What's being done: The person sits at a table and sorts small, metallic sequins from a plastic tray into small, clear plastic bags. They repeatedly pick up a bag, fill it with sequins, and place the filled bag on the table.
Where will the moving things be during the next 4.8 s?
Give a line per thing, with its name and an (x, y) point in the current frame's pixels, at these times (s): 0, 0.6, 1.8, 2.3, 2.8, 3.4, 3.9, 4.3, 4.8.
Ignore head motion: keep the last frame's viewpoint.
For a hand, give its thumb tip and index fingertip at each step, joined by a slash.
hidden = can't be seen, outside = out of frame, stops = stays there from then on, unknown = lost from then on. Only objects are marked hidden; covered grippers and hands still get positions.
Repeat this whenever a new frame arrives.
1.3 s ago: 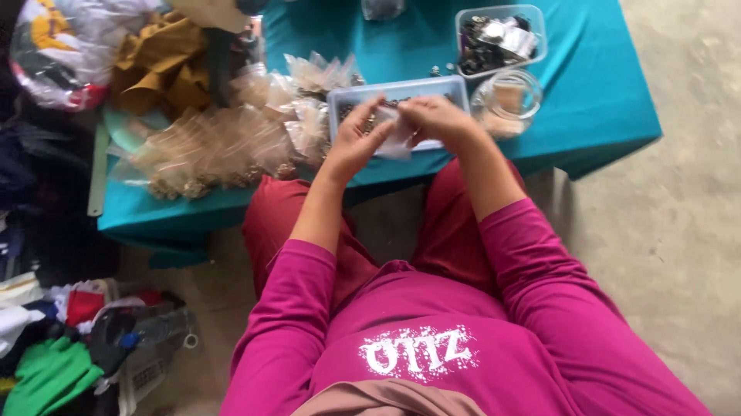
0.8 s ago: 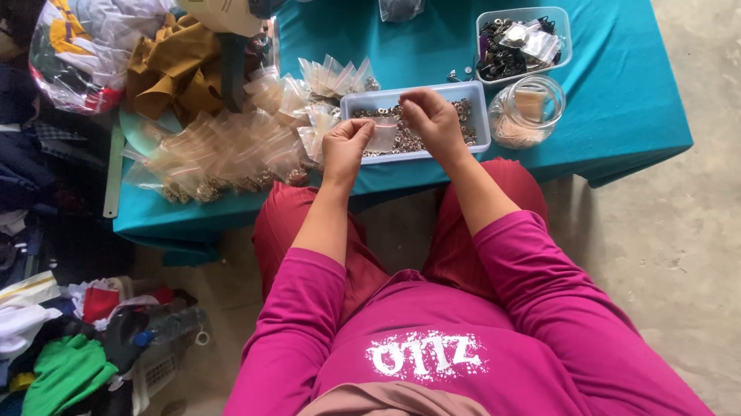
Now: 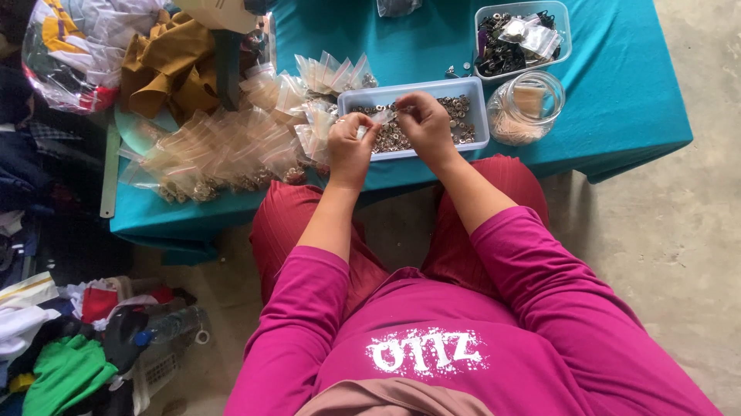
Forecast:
small clear plastic zip bag: (380, 121) (384, 131) (381, 148) (385, 165) (370, 173) (375, 157) (379, 142) (331, 104) (341, 109)
left hand: (382, 125)/(372, 129) (391, 129)/(385, 129) (396, 159)/(396, 132) (394, 177)/(396, 159) (397, 155)/(406, 148) (397, 168)/(409, 151) (392, 146)/(397, 126) (333, 94)/(322, 74) (349, 97)/(336, 74)
right hand: (397, 114)/(394, 108) (388, 137)/(388, 128) (389, 148)/(379, 139) (398, 173)/(374, 166) (392, 149)/(386, 171) (389, 175)/(379, 173) (405, 112)/(398, 113) (389, 125)/(375, 109) (410, 141)/(405, 145)

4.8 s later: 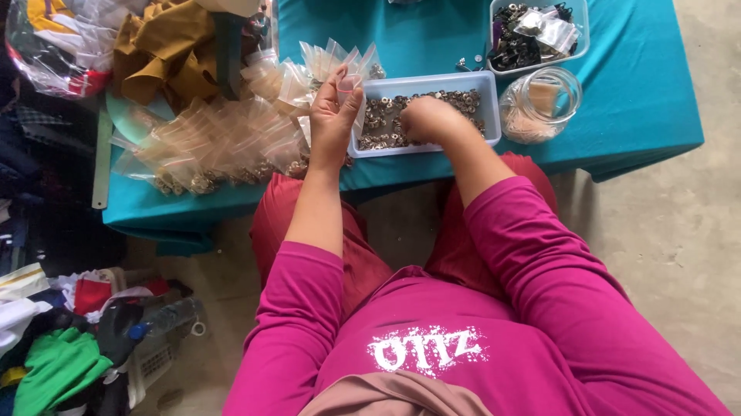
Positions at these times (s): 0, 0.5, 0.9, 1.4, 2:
small clear plastic zip bag: (351, 102) (360, 106) (375, 110) (381, 112) (395, 119)
left hand: (360, 90)/(346, 64) (380, 110)/(359, 77) (396, 119)/(376, 82) (399, 122)/(382, 84) (404, 131)/(399, 99)
right hand: (418, 136)/(413, 139) (412, 137)/(411, 132) (422, 140)/(434, 118) (422, 123)/(416, 108) (425, 110)/(424, 91)

